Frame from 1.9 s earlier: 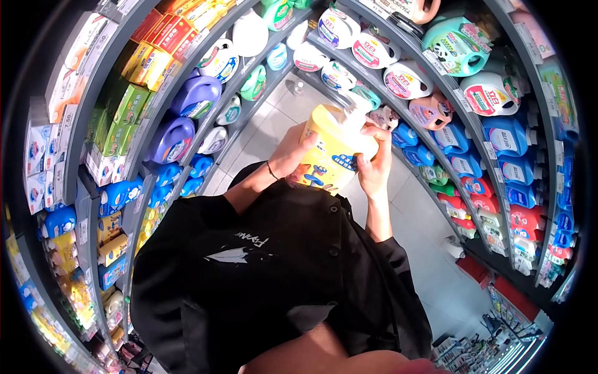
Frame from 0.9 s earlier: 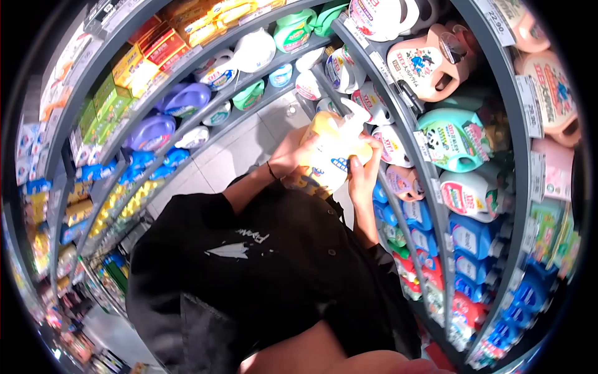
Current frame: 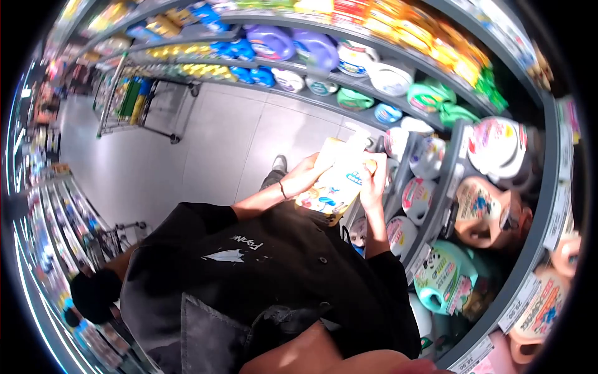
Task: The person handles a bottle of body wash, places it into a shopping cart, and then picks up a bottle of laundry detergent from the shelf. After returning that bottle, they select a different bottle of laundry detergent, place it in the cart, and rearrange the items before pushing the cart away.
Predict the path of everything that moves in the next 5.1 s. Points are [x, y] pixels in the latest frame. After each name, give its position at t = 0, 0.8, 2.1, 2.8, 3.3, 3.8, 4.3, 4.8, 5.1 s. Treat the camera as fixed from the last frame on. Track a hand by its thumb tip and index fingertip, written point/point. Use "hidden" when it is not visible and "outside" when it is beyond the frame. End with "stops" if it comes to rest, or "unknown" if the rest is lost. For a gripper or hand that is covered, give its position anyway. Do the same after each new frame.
yellow pump bottle with cartoon label: [336, 180] [191, 145] [142, 76] [131, 57] [130, 58] [133, 55] [138, 56] [148, 52] [153, 48]
left hand: [332, 161]/[338, 159] [185, 148]/[188, 144] [135, 78]/[131, 67] [129, 65]/[124, 53] [130, 68]/[124, 54] [130, 62]/[127, 50] [133, 60]/[133, 49] [140, 55]/[141, 44] [140, 51]/[144, 38]
right hand: [363, 165]/[365, 160] [187, 110]/[192, 114] [153, 53]/[154, 57] [135, 41]/[142, 38] [132, 43]/[139, 40] [136, 39]/[145, 37] [144, 37]/[150, 36] [157, 45]/[159, 30] [165, 46]/[173, 27]

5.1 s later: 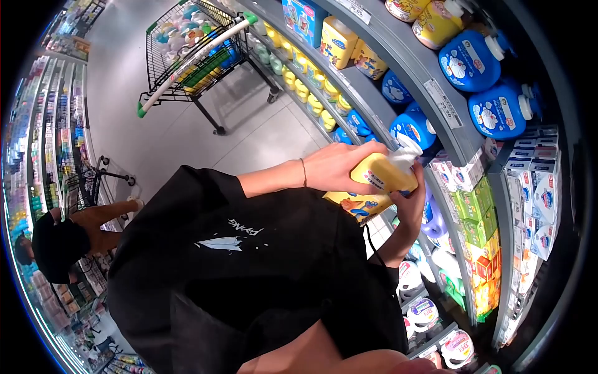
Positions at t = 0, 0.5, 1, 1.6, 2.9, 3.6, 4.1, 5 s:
yellow pump bottle with cartoon label: [376, 181] [375, 188] [377, 146] [367, 80] [369, 65] [369, 63] [366, 63] [360, 70]
left hand: [374, 194]/[384, 153] [351, 201]/[369, 174] [350, 158]/[361, 118] [280, 162]/[267, 130] [378, 75]/[354, 51] [378, 74]/[356, 52] [370, 72]/[355, 49] [239, 202]/[240, 204]
right hand: [388, 193]/[408, 158] [365, 209]/[384, 160] [362, 157]/[378, 123] [357, 95]/[373, 70] [368, 72]/[382, 59] [369, 72]/[381, 61] [366, 77]/[379, 70] [299, 117]/[296, 112]

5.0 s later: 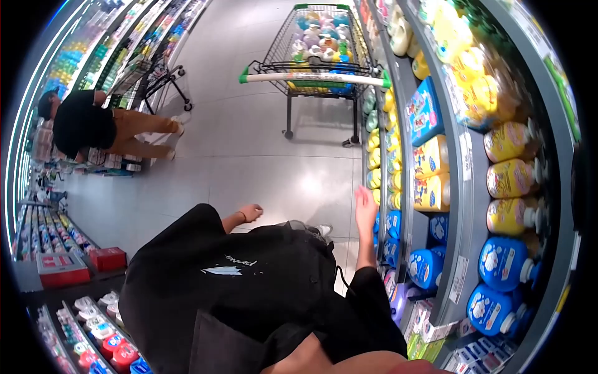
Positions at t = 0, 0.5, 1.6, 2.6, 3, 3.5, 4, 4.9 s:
wire shopping cart with green trim: [318, 54] [304, 48] [309, 73] [285, 143] [263, 173] [266, 200] [283, 244] [276, 271]
left hand: [262, 211]/[261, 213] [271, 119]/[269, 109] [292, 103]/[295, 108] [269, 165]/[264, 157] [259, 205]/[253, 202] [263, 254]/[256, 250] [267, 287]/[259, 282] [274, 311]/[273, 301]
right hand: [359, 194]/[360, 188] [344, 88]/[348, 78] [346, 103]/[351, 105] [334, 170]/[342, 170] [323, 220]/[334, 217] [325, 269]/[336, 264] [322, 303]/[331, 299] [332, 318]/[337, 316]

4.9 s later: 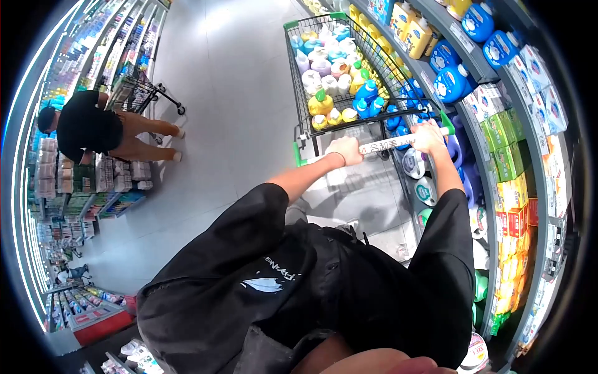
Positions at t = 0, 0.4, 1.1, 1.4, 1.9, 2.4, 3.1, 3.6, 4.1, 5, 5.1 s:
wire shopping cart with green trim: [344, 82] [336, 78] [320, 66] [326, 52] [338, 62] [340, 67] [340, 62] stops
blue pump bottle: [366, 92] [366, 92] [366, 92] [366, 92] [366, 92] [366, 92] [367, 112] [371, 112] [371, 109] [369, 101] [371, 101]
left hand: [360, 156]/[352, 153] [339, 166]/[348, 150] [271, 105]/[275, 101] [297, 80]/[302, 75] [305, 86]/[304, 86] [301, 70]/[300, 70] [352, 73]/[354, 77] [356, 81]/[356, 86] [354, 82]/[355, 85] [354, 70]/[359, 68] [353, 69]/[358, 67]
right hand: [414, 141]/[416, 139] [421, 138]/[421, 127] [429, 145]/[429, 139] [426, 136]/[425, 128] [408, 128]/[419, 127] [334, 75]/[342, 78] [360, 86]/[371, 99] [364, 84]/[379, 93] [366, 84]/[377, 92] [364, 74]/[378, 81] [366, 73]/[379, 79]

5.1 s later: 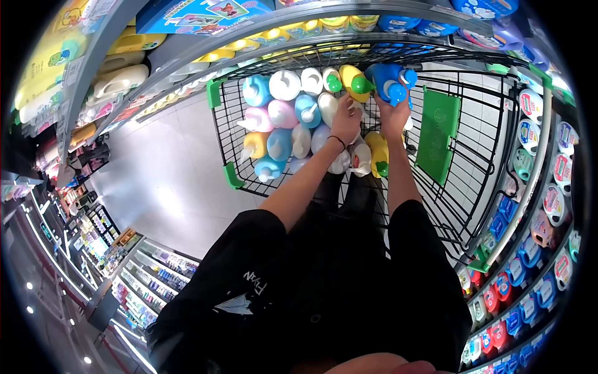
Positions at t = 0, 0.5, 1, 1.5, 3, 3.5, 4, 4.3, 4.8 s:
blue pump bottle: [387, 82] [399, 85] [435, 135] [381, 228] [449, 304] [445, 307] [446, 308] [446, 304] [444, 311]
left hand: [358, 109]/[347, 93] [338, 140]/[333, 119] [324, 167]/[322, 146] [359, 186]/[372, 182] [414, 326]/[409, 308] [413, 317]/[415, 300] [409, 310]/[407, 304] [415, 310]/[408, 300] [410, 304]/[410, 296]
right hand: [379, 94]/[400, 80] [392, 97]/[420, 85] [428, 161]/[468, 147] [376, 272]/[412, 244] [475, 304]/[469, 299] [473, 301]/[463, 310] [475, 307]/[461, 309] [475, 302]/[460, 302] [467, 316]/[454, 308]

